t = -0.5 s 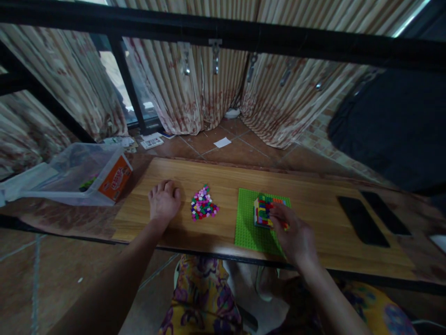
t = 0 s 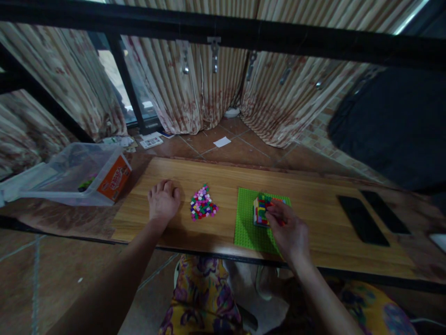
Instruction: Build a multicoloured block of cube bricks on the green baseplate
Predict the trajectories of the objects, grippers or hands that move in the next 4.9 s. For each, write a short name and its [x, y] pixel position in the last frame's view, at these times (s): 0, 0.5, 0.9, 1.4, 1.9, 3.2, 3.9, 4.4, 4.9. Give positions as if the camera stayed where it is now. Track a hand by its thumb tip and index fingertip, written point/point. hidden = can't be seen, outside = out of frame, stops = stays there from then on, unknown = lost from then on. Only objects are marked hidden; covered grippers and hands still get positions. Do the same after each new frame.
right hand: [268, 212]/[271, 203] [266, 211]/[270, 202] [271, 218]/[273, 211] [221, 216]/[215, 212] [219, 212]/[213, 211] [272, 211]/[265, 212] [269, 210]/[261, 210] [273, 208]/[272, 205] [270, 208]/[270, 205]

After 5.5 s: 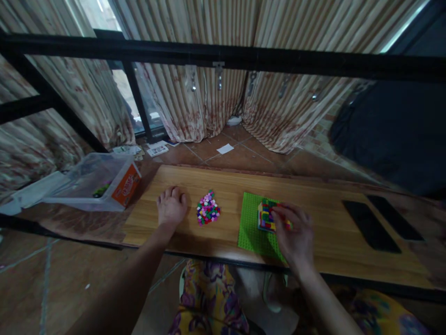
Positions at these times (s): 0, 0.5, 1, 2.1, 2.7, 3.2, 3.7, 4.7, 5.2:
left hand: [183, 196]/[179, 190] [183, 197]/[180, 191] [183, 196]/[179, 190] [183, 196]/[179, 190] [183, 196]/[179, 189] [183, 196]/[180, 189] [183, 197]/[179, 190] [183, 197]/[180, 190] [216, 241]/[216, 236]
right hand: [274, 213]/[269, 211] [216, 222]/[214, 221] [227, 228]/[223, 229] [275, 218]/[268, 215] [279, 214]/[280, 210] [275, 213]/[277, 210] [278, 218]/[275, 214] [216, 224]/[212, 225] [226, 242]/[220, 240]

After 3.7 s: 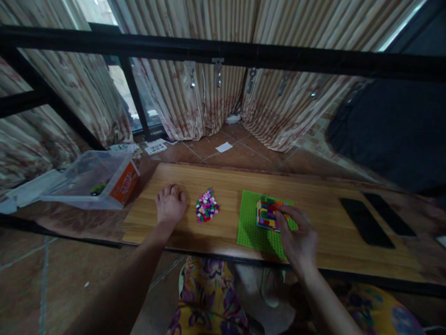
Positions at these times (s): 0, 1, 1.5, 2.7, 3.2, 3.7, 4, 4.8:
small dark green brick: hidden hidden [219, 235] [269, 225] hidden hidden hidden [262, 217]
small red brick: hidden hidden hidden [301, 252] [312, 235] [295, 212] [287, 213] hidden
left hand: [182, 194]/[179, 188] [182, 195]/[180, 188] [216, 238]/[215, 233] [266, 225]/[270, 224] [268, 217]/[274, 216] [265, 218]/[274, 214] [265, 216]/[271, 213] [261, 219]/[263, 216]
right hand: [277, 215]/[274, 211] [215, 221]/[212, 223] [225, 239]/[220, 237] [309, 253]/[299, 248] [318, 238]/[308, 234] [300, 216]/[289, 211] [291, 215]/[282, 213] [274, 216]/[269, 216]

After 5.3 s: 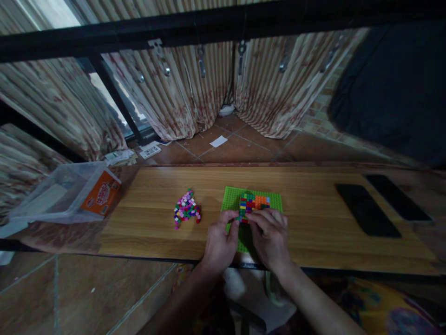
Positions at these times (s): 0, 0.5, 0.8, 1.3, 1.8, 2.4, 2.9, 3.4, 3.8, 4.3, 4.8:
small pink brick: hidden hidden hidden hidden hidden hidden hidden [196, 213] [193, 214] [216, 217] [247, 222]
left hand: [237, 222]/[241, 218] [235, 221]/[239, 219] [241, 224]/[246, 220] [250, 216]/[253, 216] [249, 217]/[252, 215] [247, 225]/[252, 217] [196, 242]/[203, 228] [177, 242]/[182, 233] [181, 236]/[183, 227] [221, 228]/[222, 226] [248, 223]/[248, 226]
right hand: [251, 218]/[244, 217] [265, 218]/[257, 212] [263, 221]/[256, 216] [266, 217]/[258, 213] [258, 221]/[251, 217] [258, 223]/[250, 218] [224, 243]/[215, 238] [196, 216]/[197, 217] [196, 216]/[193, 220] [223, 228]/[215, 228] [254, 226]/[247, 223]

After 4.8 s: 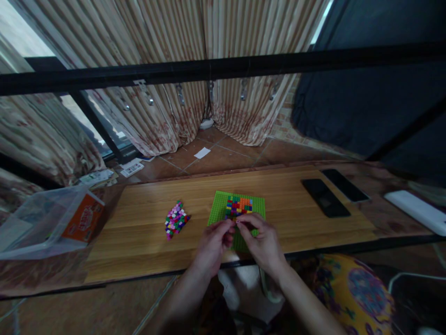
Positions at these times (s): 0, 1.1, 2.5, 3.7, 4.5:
small pink brick: [234, 221] [237, 212] hidden hidden hidden
left hand: [234, 222]/[235, 226] [222, 216]/[225, 213] [216, 228]/[231, 231] [226, 228]/[224, 227] [231, 224]/[228, 217]
right hand: [240, 225]/[234, 223] [240, 212]/[237, 211] [251, 236]/[242, 230] [240, 216]/[236, 215] [241, 216]/[237, 219]

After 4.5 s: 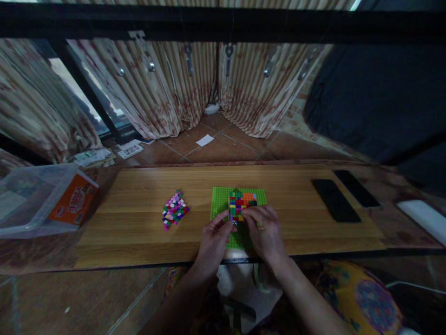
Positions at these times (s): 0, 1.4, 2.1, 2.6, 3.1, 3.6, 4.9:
left hand: [234, 221]/[231, 211] [234, 223]/[231, 208] [237, 229]/[241, 209] [236, 228]/[241, 209] [236, 229]/[241, 209] [235, 229]/[240, 210] [230, 234]/[229, 210]
right hand: [245, 213]/[240, 215] [253, 211]/[248, 210] [249, 209]/[243, 213] [248, 210]/[245, 211] [248, 209]/[245, 211] [247, 207]/[245, 210] [289, 204]/[286, 206]

